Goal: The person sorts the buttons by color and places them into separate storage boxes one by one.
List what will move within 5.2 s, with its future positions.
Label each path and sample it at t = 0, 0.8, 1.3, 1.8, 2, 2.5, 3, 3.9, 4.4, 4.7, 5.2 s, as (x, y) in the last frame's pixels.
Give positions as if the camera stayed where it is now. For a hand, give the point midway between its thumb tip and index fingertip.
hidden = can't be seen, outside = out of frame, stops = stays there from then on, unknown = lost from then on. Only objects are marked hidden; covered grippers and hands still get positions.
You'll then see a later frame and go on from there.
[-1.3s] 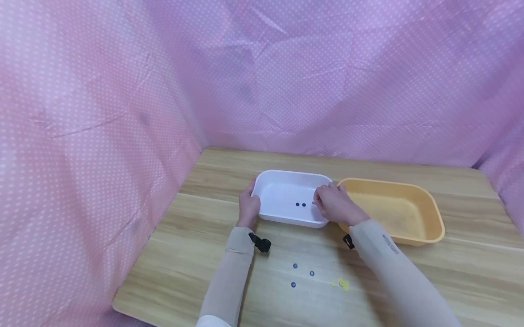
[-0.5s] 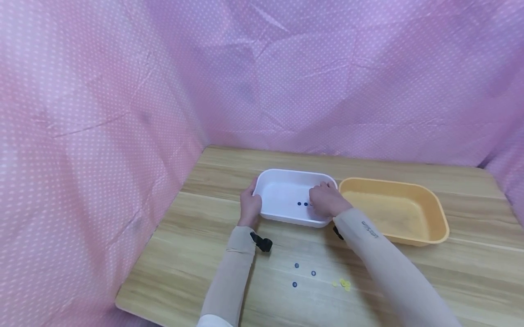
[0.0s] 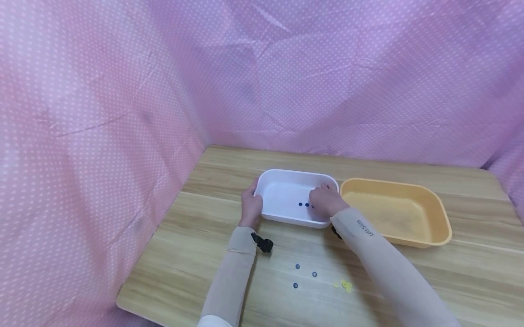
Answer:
right hand: (313, 207) (312, 206) (313, 198) (299, 235) (297, 257) (298, 265) (296, 263) (299, 271) (299, 269) (299, 268) (299, 264)

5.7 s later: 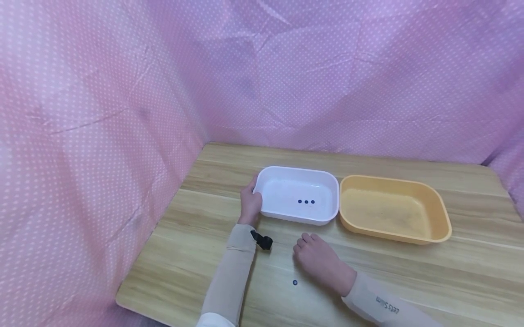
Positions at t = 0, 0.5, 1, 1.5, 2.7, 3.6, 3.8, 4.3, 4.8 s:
small dark blue button: hidden hidden (293, 240) (292, 212) (290, 199) stops
right hand: (298, 257) (296, 254) (294, 244) (295, 215) (293, 201) stops

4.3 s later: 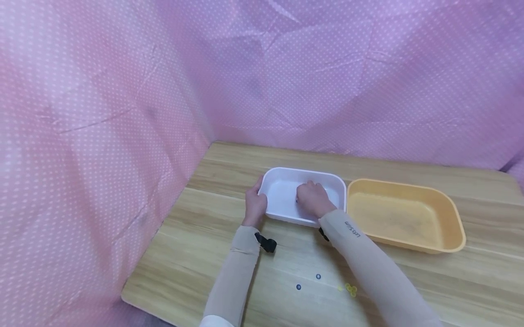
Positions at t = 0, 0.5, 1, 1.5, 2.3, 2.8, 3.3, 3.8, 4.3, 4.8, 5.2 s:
right hand: (298, 200) (299, 201) (298, 204) (302, 273) (297, 282) (305, 273) (319, 273) (317, 268) (318, 271) stops

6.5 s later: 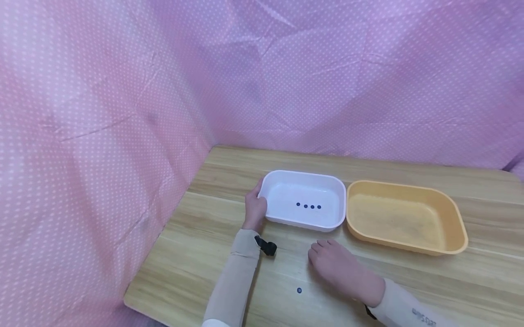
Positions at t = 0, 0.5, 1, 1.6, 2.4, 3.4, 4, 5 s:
small dark blue button: hidden (307, 227) (309, 205) (310, 198) (311, 201) hidden (312, 202) (312, 202)
right hand: (314, 263) (310, 231) (311, 206) (312, 199) (313, 202) (301, 216) (306, 291) (297, 296)

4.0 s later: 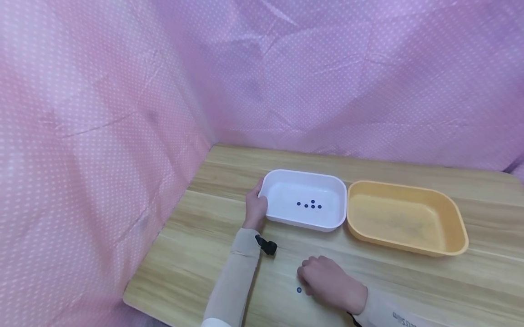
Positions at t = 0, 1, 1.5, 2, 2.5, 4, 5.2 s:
small dark blue button: (299, 290) (299, 290) hidden hidden hidden (303, 213) (314, 197)
right hand: (305, 291) (297, 296) (299, 287) (296, 290) (296, 285) (307, 215) (317, 198)

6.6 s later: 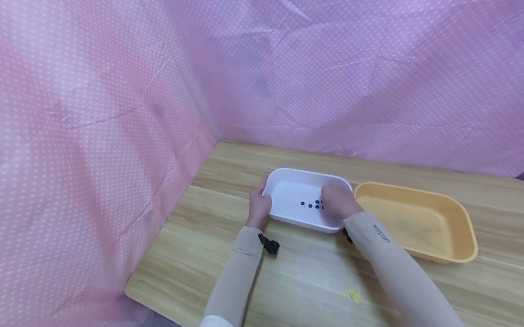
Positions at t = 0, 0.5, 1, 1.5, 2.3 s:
right hand: (325, 203) (325, 203) (326, 200) (323, 190) (349, 280)

